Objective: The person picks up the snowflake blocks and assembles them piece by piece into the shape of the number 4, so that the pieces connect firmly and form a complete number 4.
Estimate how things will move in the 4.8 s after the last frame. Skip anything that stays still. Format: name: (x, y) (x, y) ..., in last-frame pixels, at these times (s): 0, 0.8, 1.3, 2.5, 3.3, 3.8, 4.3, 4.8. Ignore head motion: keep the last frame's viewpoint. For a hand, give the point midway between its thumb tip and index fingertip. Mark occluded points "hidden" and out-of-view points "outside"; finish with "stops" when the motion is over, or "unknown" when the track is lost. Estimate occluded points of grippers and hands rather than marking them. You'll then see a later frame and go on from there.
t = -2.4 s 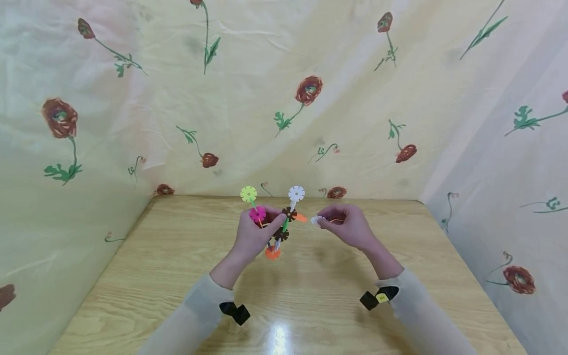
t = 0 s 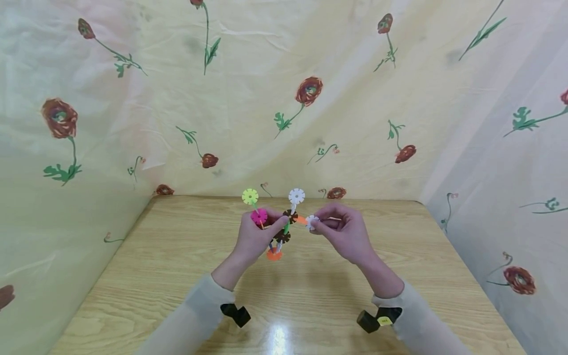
multicolored snowflake block assembly: (277, 225) (281, 225) (283, 215) (288, 210) (288, 212) (291, 210) (293, 212) (295, 215)
white snowflake block: (312, 223) (313, 224) (315, 229) (300, 226) (299, 232) (299, 236) (299, 240) (299, 243)
orange snowflake block: hidden hidden hidden (338, 222) (338, 225) (342, 235) (335, 205) (316, 220)
right hand: (322, 221) (323, 226) (322, 227) (344, 201) (346, 225) (349, 236) (346, 206) (327, 222)

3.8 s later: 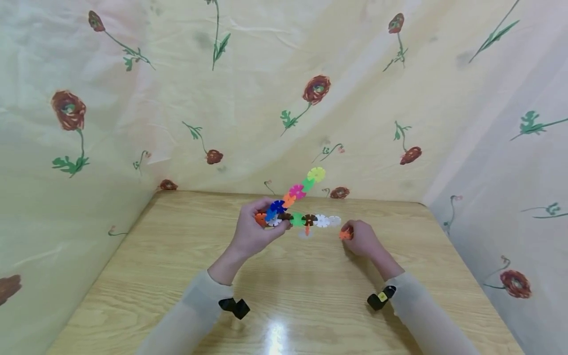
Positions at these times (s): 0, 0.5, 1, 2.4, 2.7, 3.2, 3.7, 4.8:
white snowflake block: (304, 235) (304, 238) (304, 241) (303, 242) (305, 244) (307, 249) hidden hidden
orange snowflake block: (345, 235) (340, 205) (322, 219) (312, 217) (315, 219) (315, 222) (321, 217) (318, 220)
left hand: (297, 217) (297, 219) (300, 222) (297, 218) (299, 219) (301, 221) (310, 213) (318, 227)
right hand: (353, 236) (351, 206) (333, 221) (320, 222) (322, 224) (323, 227) (327, 221) (329, 225)

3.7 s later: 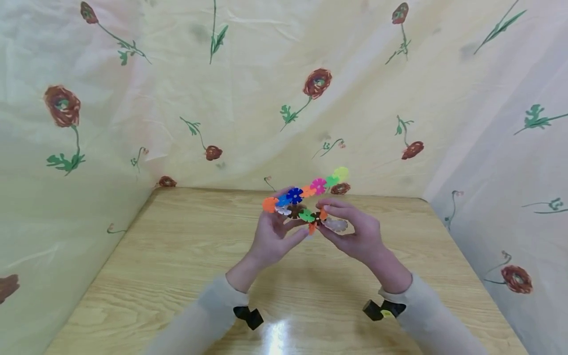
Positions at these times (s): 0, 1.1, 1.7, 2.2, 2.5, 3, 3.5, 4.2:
multicolored snowflake block assembly: (306, 204) (303, 212) (300, 213) (280, 203) (278, 204) (281, 205) (283, 206) (286, 207)
orange snowflake block: (322, 214) (319, 218) (315, 220) (297, 208) (294, 208) (297, 210) (299, 211) (301, 213)
white snowflake block: hidden hidden hidden hidden hidden (325, 231) (332, 227) (330, 202)
left hand: (312, 210) (319, 224) (320, 228) (300, 216) (299, 217) (301, 218) stops
right hand: (329, 218) (330, 223) (326, 226) (327, 212) (325, 222) (335, 233) (339, 227) (339, 201)

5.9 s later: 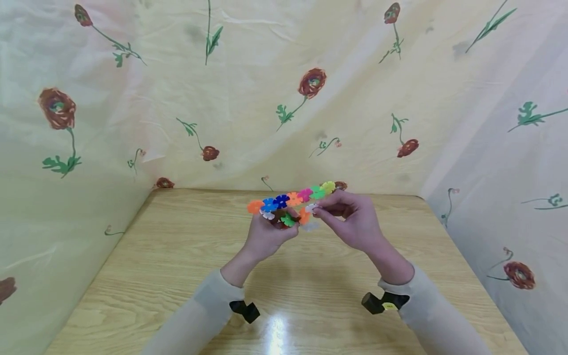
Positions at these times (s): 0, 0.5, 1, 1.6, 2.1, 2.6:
multicolored snowflake block assembly: (289, 208) (295, 208) (299, 206) (295, 210) (296, 219) (294, 228)
white snowflake block: hidden hidden (312, 237) (306, 242) (311, 249) (303, 254)
orange snowflake block: (304, 215) (311, 212) (314, 206) (310, 211) (307, 217) (302, 226)
white snowflake block: (311, 209) (313, 202) (313, 195) (311, 200) (306, 207) (302, 217)
left hand: (308, 221) (306, 213) (295, 210) (291, 212) (294, 226) (291, 230)
right hand: (325, 213) (326, 204) (334, 204) (340, 224) (336, 224) (330, 235)

